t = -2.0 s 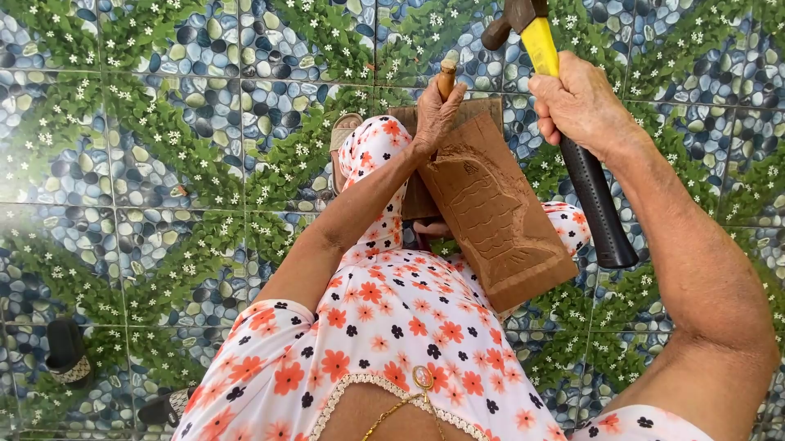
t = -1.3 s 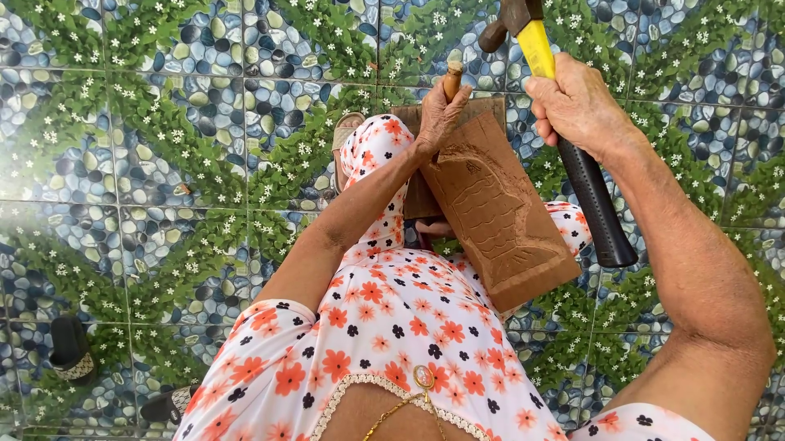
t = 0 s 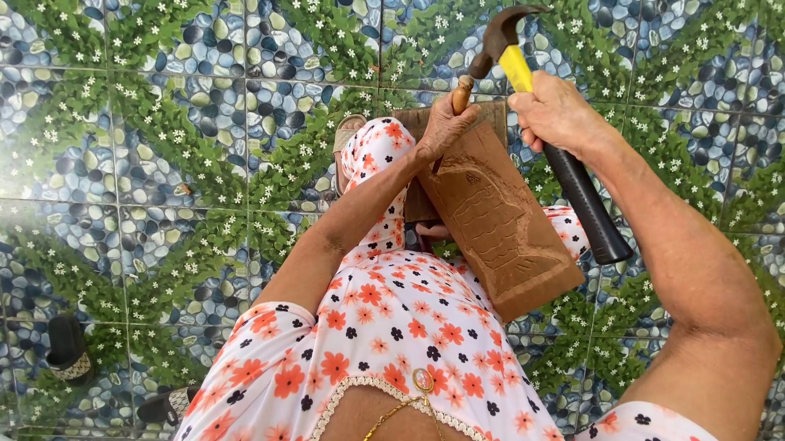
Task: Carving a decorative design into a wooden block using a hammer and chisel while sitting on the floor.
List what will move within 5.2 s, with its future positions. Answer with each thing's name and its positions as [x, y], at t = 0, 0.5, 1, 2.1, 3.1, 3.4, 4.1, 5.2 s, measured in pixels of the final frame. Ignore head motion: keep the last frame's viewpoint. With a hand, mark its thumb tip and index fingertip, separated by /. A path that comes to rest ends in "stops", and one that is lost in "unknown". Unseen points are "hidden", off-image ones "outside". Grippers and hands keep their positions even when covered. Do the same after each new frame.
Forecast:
claw hammer with yellow and black handle: [548, 129] [554, 132] [555, 134] [555, 163] [514, 226] stops
wooden-handled chisel: [453, 120] [451, 122] [455, 122] [437, 117] [407, 156] [419, 116] [491, 104] [490, 109]
left hand: [478, 107]/[460, 111] [477, 105]/[459, 113] [480, 109]/[464, 116] [467, 102]/[455, 106] [422, 152]/[413, 143] [438, 102]/[429, 102] [520, 99]/[493, 107] [524, 109]/[494, 112]
right hand: [515, 101]/[518, 105] [531, 99]/[533, 103] [531, 99]/[532, 104] [536, 130]/[531, 138] [504, 204]/[505, 210] stops

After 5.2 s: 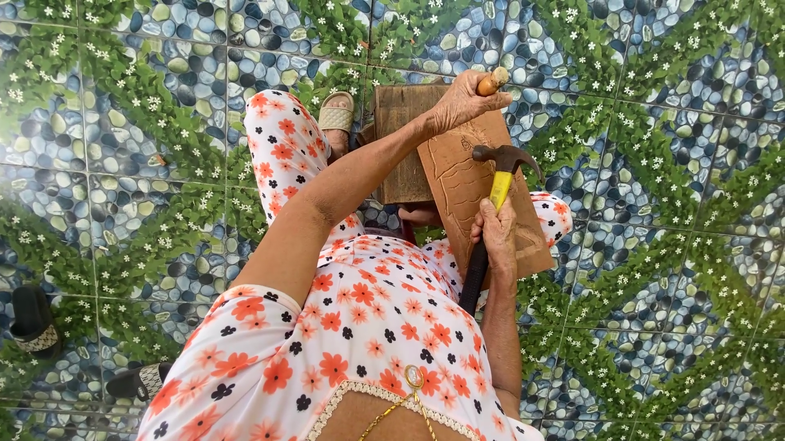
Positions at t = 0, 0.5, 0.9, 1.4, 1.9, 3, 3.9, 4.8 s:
claw hammer with yellow and black handle: [493, 220] [493, 221] [492, 221] [561, 186] [584, 162] [587, 134] [601, 142] [557, 176]
wooden-handled chisel: [478, 96] [481, 98] [488, 105] [487, 103] [482, 103] [470, 104] [450, 82] [405, 120]
left hand: [513, 98]/[482, 99] [515, 103]/[485, 102] [518, 113]/[495, 110] [512, 112]/[506, 107] [507, 105]/[493, 107] [501, 100]/[471, 100] [478, 81]/[457, 84] [415, 137]/[419, 128]
right hand: [486, 199]/[487, 204] [486, 199]/[486, 205] [484, 199]/[486, 205] [562, 160]/[554, 163] [577, 120]/[576, 131] [576, 89]/[575, 90] [585, 97]/[584, 99] [538, 141]/[537, 147]

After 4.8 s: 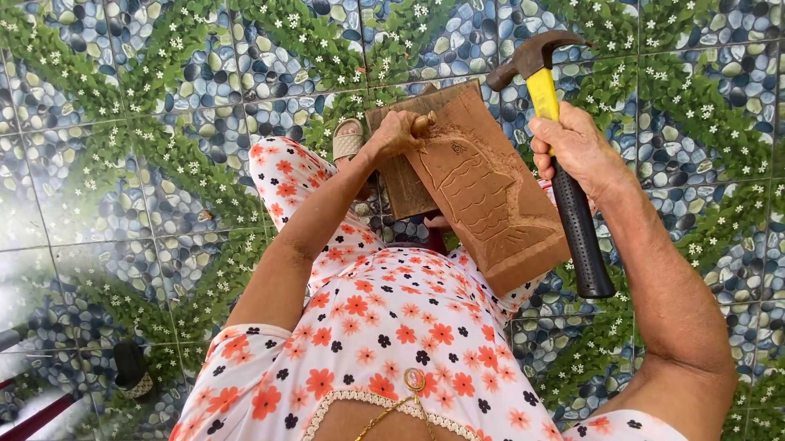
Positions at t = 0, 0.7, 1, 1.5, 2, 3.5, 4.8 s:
claw hammer with yellow and black handle: [559, 153] [550, 190] [502, 219] [414, 196] [411, 189] hidden hidden
wooden-handled chisel: [408, 129] [408, 129] [393, 121] [355, 129] [364, 134] [446, 207] [430, 141]
wooden block with fish carving: [486, 190] [486, 190] [486, 190] [486, 190] [486, 190] [437, 158] [429, 167]
left hand: [421, 143]/[424, 133] [417, 146]/[419, 133] [407, 130]/[412, 118] [382, 129]/[373, 126] [389, 140]/[372, 128] [475, 234]/[466, 220] [399, 137]/[374, 111]
right hand: [532, 121]/[533, 127] [530, 156]/[531, 162] [481, 197]/[482, 190] [401, 192]/[408, 166] [478, 168]/[484, 153] [470, 171]/[492, 152] [425, 133]/[420, 119]

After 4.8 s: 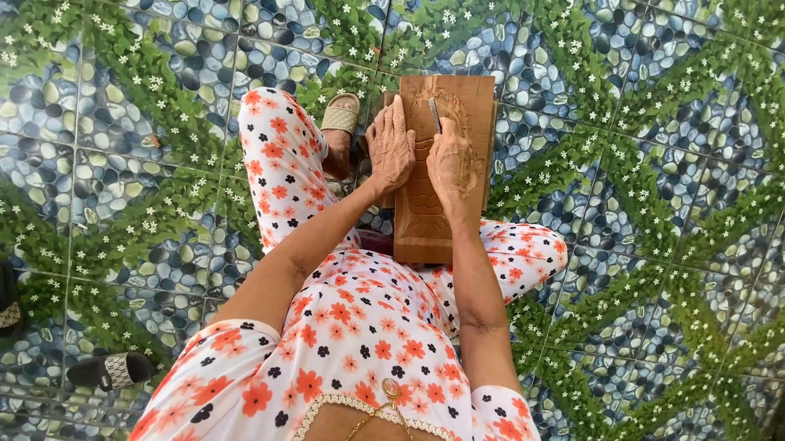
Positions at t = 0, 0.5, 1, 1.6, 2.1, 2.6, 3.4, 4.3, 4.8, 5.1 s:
wooden-handled chisel: [444, 145] [437, 147] [428, 154] [433, 160] [440, 168] [438, 148] [424, 156] stops
left hand: [411, 131]/[397, 97] [411, 133]/[396, 103] [416, 138]/[400, 104] [414, 137]/[398, 102] [414, 138]/[399, 103] [413, 137]/[398, 104] [418, 132]/[406, 104] stops
right hand: [442, 136]/[441, 121] [434, 139]/[431, 121] [424, 142]/[431, 124] [429, 143]/[421, 137] [437, 145]/[435, 148] [436, 154]/[437, 128] [415, 151]/[428, 116] stops

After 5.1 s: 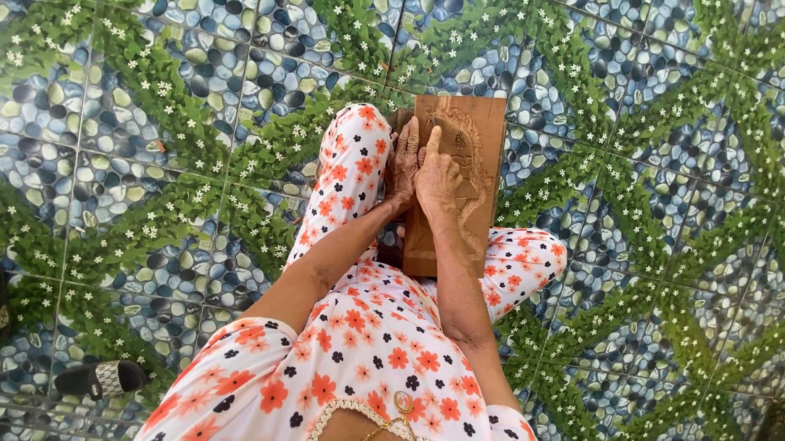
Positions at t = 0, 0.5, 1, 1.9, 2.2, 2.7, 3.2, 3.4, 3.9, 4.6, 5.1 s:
wooden-handled chisel: [434, 165] [436, 169] [433, 165] [440, 167] [437, 169] [440, 165] [462, 158] [448, 171] [453, 187] [485, 163] [455, 160]
right hand: [423, 159]/[440, 130] [432, 165]/[445, 132] [423, 161]/[440, 129] [434, 163]/[443, 128] [426, 160]/[439, 132] [427, 160]/[440, 133] [460, 150]/[472, 131] [438, 179]/[450, 142] [458, 183]/[457, 176] [491, 170]/[485, 155] [458, 170]/[456, 155]

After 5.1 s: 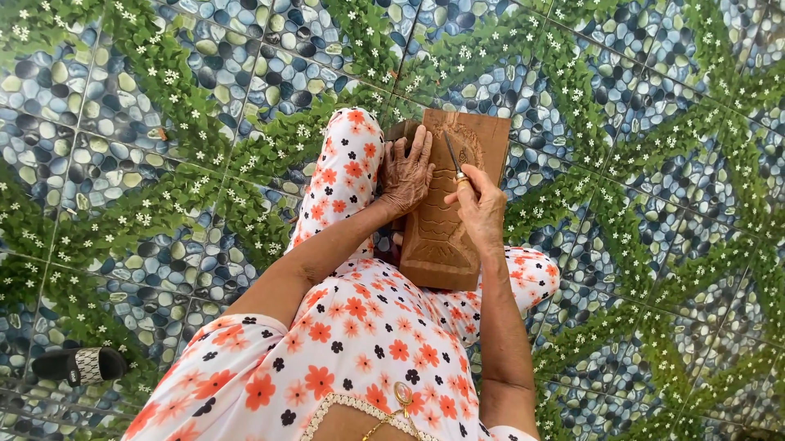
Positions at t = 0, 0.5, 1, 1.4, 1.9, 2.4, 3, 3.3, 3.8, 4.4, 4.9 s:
wooden-handled chisel: [460, 176] [453, 174] [455, 172] [456, 175] [469, 160] [457, 168] [463, 175] [453, 173] [454, 179] [488, 192] [501, 210]
left hand: [431, 165]/[428, 133] [432, 165]/[430, 134] [445, 166]/[451, 148] [440, 163]/[448, 147] [432, 124]/[430, 118] [439, 102]/[441, 108] [432, 110]/[434, 119] [435, 110]/[433, 116] [434, 109]/[432, 119] [438, 107]/[434, 116] [439, 114]/[437, 117]
right hand: [462, 186]/[461, 171] [455, 182]/[454, 168] [451, 179]/[453, 163] [439, 174]/[448, 155] [454, 146]/[451, 137] [445, 146]/[441, 141] [448, 157]/[445, 149] [439, 153]/[437, 145] [440, 159]/[439, 150] [478, 179]/[476, 169] [490, 193]/[487, 186]

